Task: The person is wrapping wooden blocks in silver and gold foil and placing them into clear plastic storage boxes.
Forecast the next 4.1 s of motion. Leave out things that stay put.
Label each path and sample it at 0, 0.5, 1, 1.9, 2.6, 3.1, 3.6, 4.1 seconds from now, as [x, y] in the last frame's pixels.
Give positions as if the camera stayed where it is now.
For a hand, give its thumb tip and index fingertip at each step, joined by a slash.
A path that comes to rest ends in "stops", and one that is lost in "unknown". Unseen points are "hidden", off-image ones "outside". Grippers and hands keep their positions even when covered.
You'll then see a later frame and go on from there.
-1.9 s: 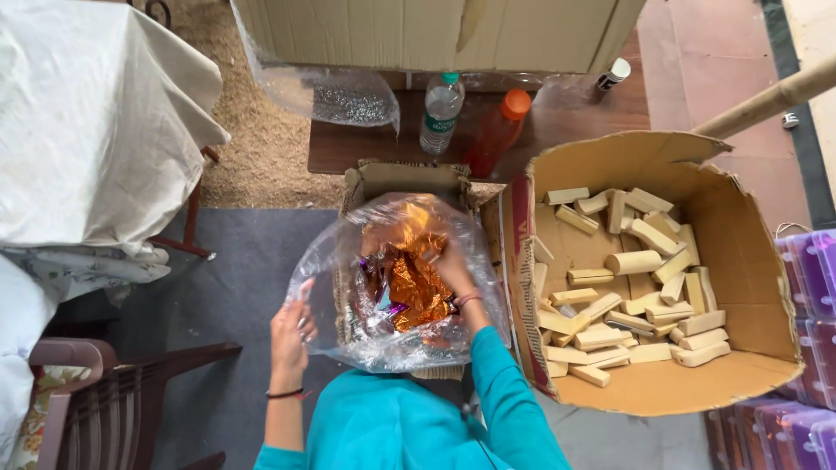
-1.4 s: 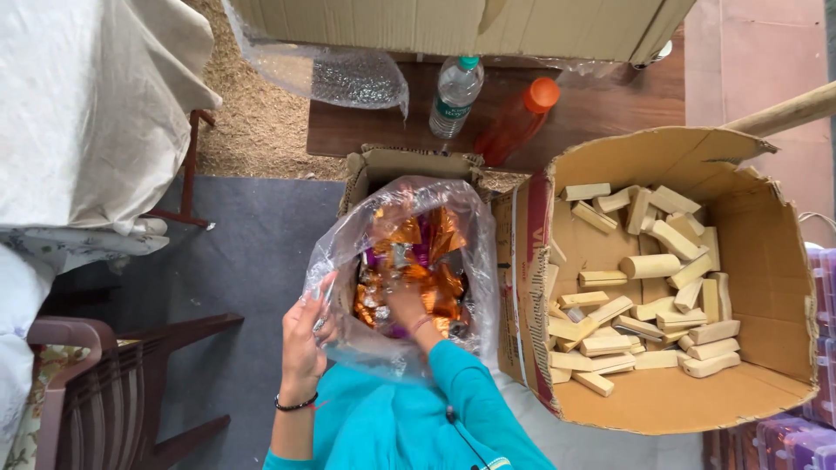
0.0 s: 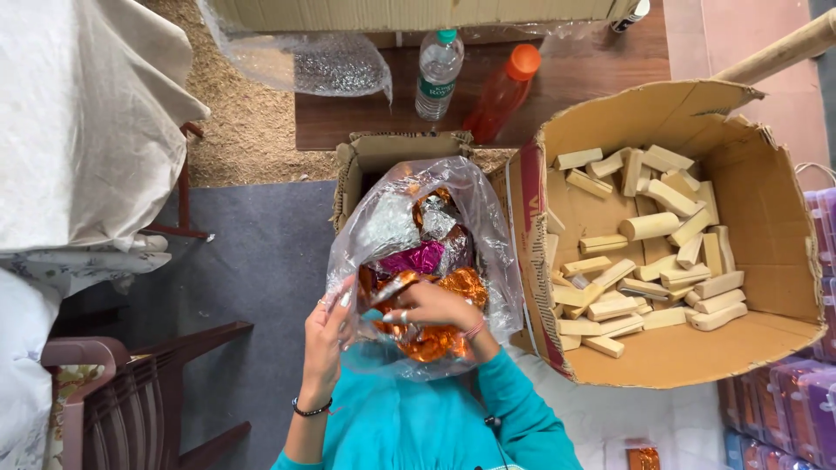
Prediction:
clear plastic bag of foil sheets: [421, 268] [422, 269] [405, 263] [425, 227] stops
silver and orange foil sheet: hidden hidden [421, 279] outside outside outside outside outside
clear hinged plastic box with orange wrapped block: [636, 456] [636, 456] [636, 456] [636, 456] [606, 445] [618, 435] stops
left hand: [346, 301]/[351, 278] [339, 299]/[345, 278] [327, 297]/[327, 273] [564, 465]/outside [580, 394]/[574, 381] outside outside outside
right hand: [390, 319]/[394, 317] [425, 267]/[420, 262] [433, 273]/[434, 257] outside outside outside outside outside

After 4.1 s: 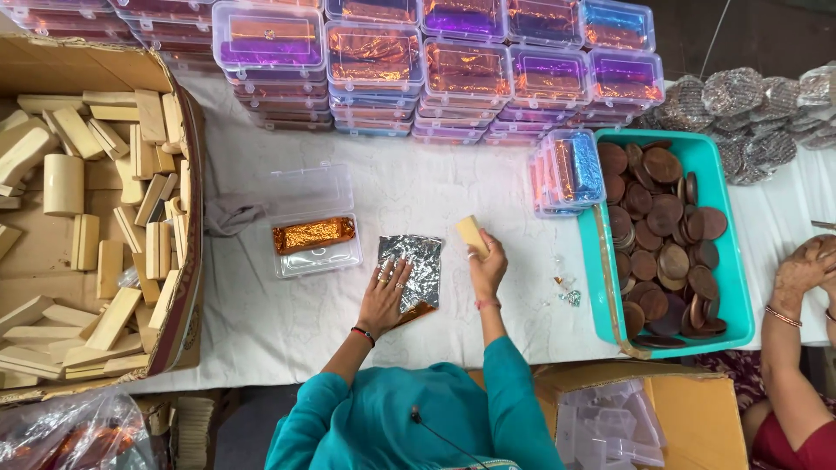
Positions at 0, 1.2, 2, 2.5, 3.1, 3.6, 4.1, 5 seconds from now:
pale wooden block: [472, 236] [399, 301] [399, 310] [409, 316] [406, 310] [406, 312] [407, 279] [399, 281]
left hand: [416, 304]/[409, 261] [394, 338]/[402, 329] [387, 332]/[398, 321] [404, 318]/[403, 311] [401, 305]/[402, 297] [401, 306]/[402, 300] [396, 277]/[399, 273] [398, 279]/[388, 271]
right hand: [469, 248]/[479, 230] [407, 311]/[401, 291] [411, 322]/[402, 303] [411, 323]/[413, 311] [423, 302]/[431, 301] [424, 283]/[432, 281] [415, 253]/[420, 245] [405, 280]/[409, 265]

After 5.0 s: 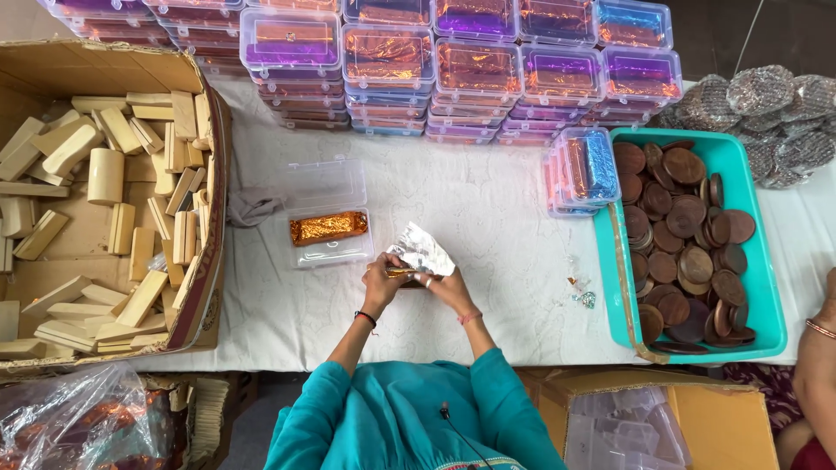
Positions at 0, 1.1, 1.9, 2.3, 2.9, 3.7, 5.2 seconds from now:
silver and orange foil sheet: [419, 258] [428, 266] [416, 272] [412, 276] [412, 276] [390, 262] [370, 265]
pale wooden block: [411, 277] [422, 278] [416, 274] [412, 276] [412, 276] [390, 262] [370, 265]
clear hinged plastic box with orange wrapped block: [329, 236] [329, 236] [329, 236] [329, 236] [329, 236] [359, 247] [372, 252]
left hand: [412, 276]/[401, 268] [375, 254]/[389, 243] [404, 273]/[408, 263] [401, 269]/[400, 261] [400, 279]/[400, 265] [332, 269]/[318, 256] [327, 264]/[320, 253]
right hand: [417, 275]/[422, 261] [440, 280]/[437, 276] [436, 268]/[432, 265] [431, 277]/[427, 271] [429, 288]/[430, 275] [410, 267]/[410, 257] [429, 207]/[405, 213]

